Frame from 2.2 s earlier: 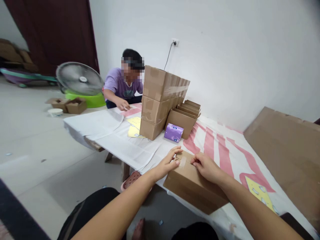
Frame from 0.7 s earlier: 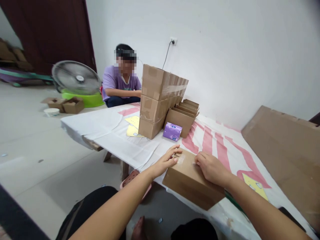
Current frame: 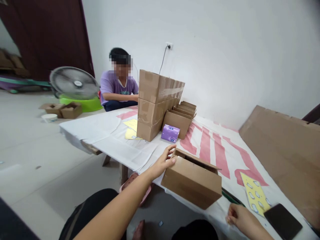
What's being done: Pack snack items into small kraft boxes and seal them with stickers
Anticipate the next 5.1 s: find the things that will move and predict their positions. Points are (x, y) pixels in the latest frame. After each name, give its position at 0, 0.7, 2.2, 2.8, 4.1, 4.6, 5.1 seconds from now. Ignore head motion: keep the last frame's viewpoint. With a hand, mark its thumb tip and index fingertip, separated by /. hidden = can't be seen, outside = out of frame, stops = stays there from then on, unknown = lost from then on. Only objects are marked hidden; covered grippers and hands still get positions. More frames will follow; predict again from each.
small kraft box: (192, 179) (193, 180) (190, 180) (194, 178) (191, 172) (183, 145) (189, 144)
pink and white soft packet: hidden hidden hidden (187, 175) (207, 156) (219, 143) (194, 117)
left hand: (175, 159)/(176, 147) (174, 180)/(185, 173) (170, 162)/(171, 161) (172, 186)/(173, 165) (172, 178)/(165, 170) (167, 143)/(163, 136) (197, 112)/(194, 111)
right hand: (231, 218)/(232, 218) (225, 178)/(218, 176) (209, 193)/(197, 174) (202, 214)/(192, 185) (224, 148)/(225, 152) (240, 133)/(241, 140) (211, 113)/(209, 118)

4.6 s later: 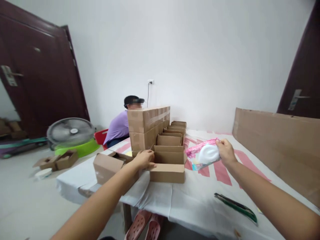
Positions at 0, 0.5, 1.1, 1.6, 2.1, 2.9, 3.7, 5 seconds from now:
small kraft box: (167, 165) (170, 162) (170, 162) (170, 162) (170, 162) (169, 152) (169, 144) (169, 144)
pink and white soft packet: (204, 153) (178, 136) (181, 140) (180, 186) (170, 181) (171, 168) (171, 160) (169, 159)
small kraft box: (114, 170) (114, 170) (114, 170) (114, 170) (114, 170) (114, 170) (114, 170) (126, 179)
left hand: (159, 166)/(155, 161) (178, 132)/(178, 131) (176, 135)/(175, 132) (174, 187)/(172, 172) (166, 195)/(169, 173) (167, 179)/(168, 161) (168, 169)/(168, 153) (139, 163)/(136, 160)
right hand: (216, 140)/(220, 146) (191, 129)/(192, 133) (188, 140)/(183, 139) (187, 193)/(182, 176) (171, 196)/(173, 177) (178, 190)/(178, 177) (178, 189)/(176, 182) (177, 188)/(176, 185)

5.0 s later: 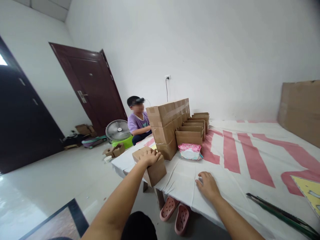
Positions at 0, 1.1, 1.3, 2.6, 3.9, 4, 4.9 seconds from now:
small kraft box: (151, 167) (189, 180) (201, 185) (194, 186) (198, 185) stops
green utility knife: (282, 215) (282, 215) (282, 215) (203, 155) (274, 205) (274, 206) (251, 205)
left hand: (161, 154)/(159, 151) (188, 166)/(190, 162) (192, 172)/(196, 170) (183, 173)/(187, 161) stops
right hand: (199, 180)/(198, 177) (215, 197)/(208, 176) (233, 203)/(223, 180) (203, 156)/(194, 154) (274, 209)/(257, 195) (266, 197)/(256, 189) (229, 177)/(226, 175)

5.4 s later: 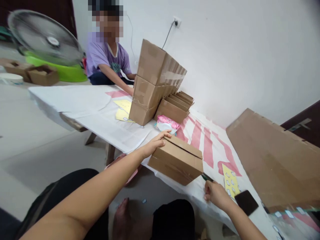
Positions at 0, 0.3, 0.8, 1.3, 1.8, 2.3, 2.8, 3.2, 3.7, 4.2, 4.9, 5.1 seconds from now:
small kraft box: (176, 160) (177, 159) (174, 161) (175, 162) (176, 162) (175, 160) (175, 142) stops
blue-edged sticker: hidden hidden hidden (153, 153) (154, 151) (154, 146) (186, 162) (190, 187) (189, 188) (188, 187) (185, 183) (186, 183)
left hand: (163, 144)/(171, 137) (164, 135)/(166, 126) (169, 140)/(173, 152) (154, 152)/(155, 146) (155, 161)/(156, 147) (156, 148)/(152, 143) (187, 163)/(179, 159) (192, 188)/(185, 185) (186, 189)/(186, 187) (191, 188)/(187, 187) (184, 185)/(183, 184) (183, 187)/(183, 184)
right hand: (208, 195)/(206, 191) (207, 180)/(207, 180) (201, 174)/(201, 171) (202, 174)/(204, 174) (203, 173)/(203, 174) (202, 169)/(203, 169) (193, 156)/(197, 151) (191, 191)/(193, 185) (190, 187)/(192, 188) (189, 190)/(189, 187) (207, 183)/(205, 185) (230, 178)/(229, 179)

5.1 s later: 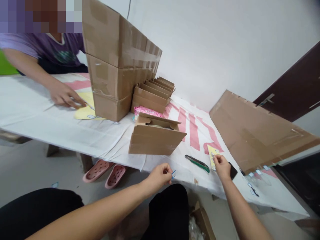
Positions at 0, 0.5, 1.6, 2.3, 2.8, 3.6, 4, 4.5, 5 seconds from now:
blue-edged sticker: (174, 173) (175, 174) (175, 174) (174, 174) (176, 174) (199, 155) (218, 153) (217, 152) hidden
left hand: (171, 177)/(171, 175) (171, 177)/(171, 176) (175, 177)/(173, 177) (172, 177)/(171, 176) (175, 178)/(174, 177) (171, 171)/(172, 169) (168, 170)/(170, 170) stops
right hand: (215, 157)/(214, 158) (216, 159)/(214, 159) (178, 175)/(178, 176) (217, 167)/(214, 167) (185, 173)/(182, 168) (198, 154)/(201, 156) (217, 150)/(217, 152) (218, 153)/(220, 154) (214, 153)/(215, 153)

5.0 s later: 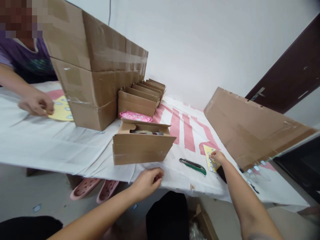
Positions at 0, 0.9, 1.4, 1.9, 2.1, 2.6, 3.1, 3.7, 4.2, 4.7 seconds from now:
blue-edged sticker: (211, 157) (174, 177) (167, 183) (164, 179) (164, 179) (166, 179) (167, 180) (200, 150) (212, 151) (214, 152)
left hand: (160, 179)/(163, 180) (168, 182)/(167, 182) (166, 185)/(165, 185) (162, 183)/(160, 182) (160, 183)/(158, 182) (162, 183)/(160, 182) (164, 183)/(162, 182) (161, 180)/(162, 181) stops
right hand: (211, 153)/(212, 153) (176, 175)/(178, 175) (169, 184)/(167, 185) (182, 168)/(183, 172) (206, 153)/(206, 156) (211, 159)/(208, 159) (174, 172)/(173, 171) (199, 148)/(200, 150) (210, 149)/(211, 151) (214, 149)/(215, 151)

